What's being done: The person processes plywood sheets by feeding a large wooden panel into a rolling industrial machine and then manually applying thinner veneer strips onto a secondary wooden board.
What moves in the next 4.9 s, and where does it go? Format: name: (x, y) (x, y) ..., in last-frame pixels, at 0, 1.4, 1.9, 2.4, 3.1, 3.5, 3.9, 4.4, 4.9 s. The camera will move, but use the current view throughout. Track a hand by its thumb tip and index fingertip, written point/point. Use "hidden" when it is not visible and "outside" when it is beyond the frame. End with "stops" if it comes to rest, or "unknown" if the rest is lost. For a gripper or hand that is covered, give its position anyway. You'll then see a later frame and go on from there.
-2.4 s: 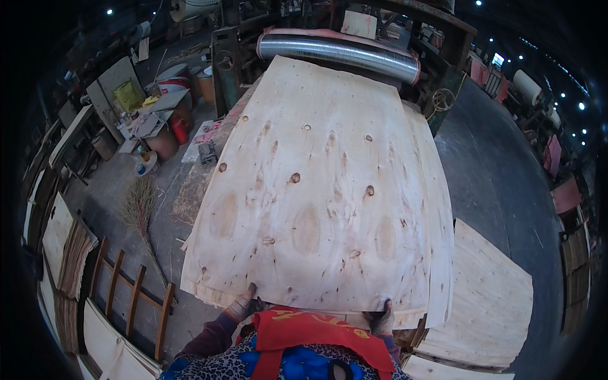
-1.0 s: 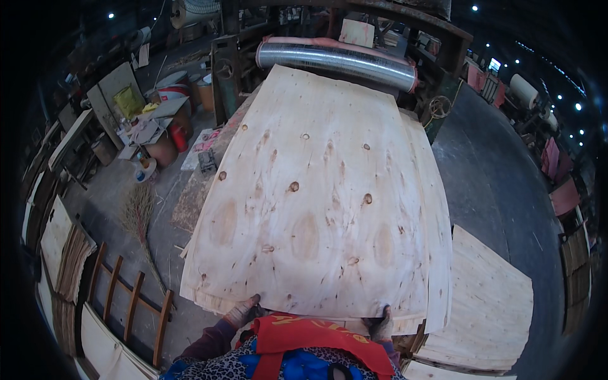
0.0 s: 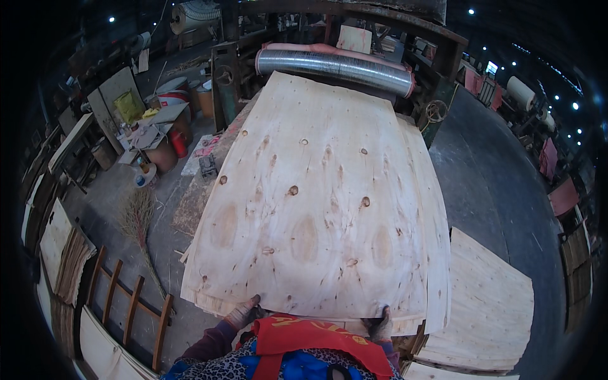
left hand: (258, 297)/(268, 297) (257, 296)/(267, 305) (263, 290)/(275, 297) (260, 277)/(272, 284) (262, 275)/(274, 282) (263, 275)/(275, 283) (263, 276)/(275, 283) (261, 275)/(273, 283) (254, 285)/(264, 291)

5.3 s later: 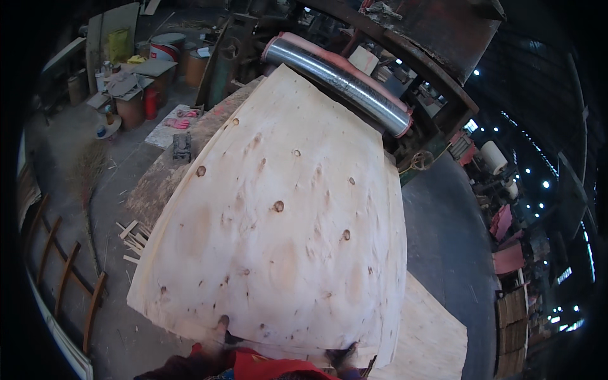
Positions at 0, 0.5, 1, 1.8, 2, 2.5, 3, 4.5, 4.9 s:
left hand: (224, 317)/(233, 319) (210, 303)/(225, 307) (216, 307)/(232, 314) (225, 312)/(234, 316) stops
right hand: (359, 343)/(342, 338) (348, 340)/(326, 338) (350, 342)/(334, 336) stops

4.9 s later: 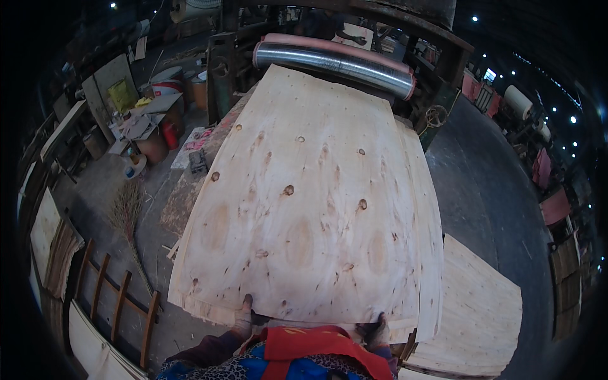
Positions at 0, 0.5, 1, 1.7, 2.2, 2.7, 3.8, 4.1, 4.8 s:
knotty veneer sheet: (317, 179) (317, 180) (320, 184) (381, 227) (380, 170) (383, 72) (335, 105) (336, 104) (333, 107)
left hand: (250, 294)/(264, 299) (249, 293)/(264, 296) (243, 288)/(255, 288) (250, 307)/(263, 291) (232, 169)/(260, 165) outside (236, 131)/(250, 134) (233, 137)/(246, 138) (239, 137)/(246, 137)
right hand: (385, 314)/(371, 311) (385, 312)/(371, 311) (384, 311)/(365, 308) (478, 285)/(467, 268) (502, 197)/(488, 191) (522, 65)/(513, 53) (440, 167)/(438, 162) (434, 173)/(435, 167) (424, 172)/(425, 166)

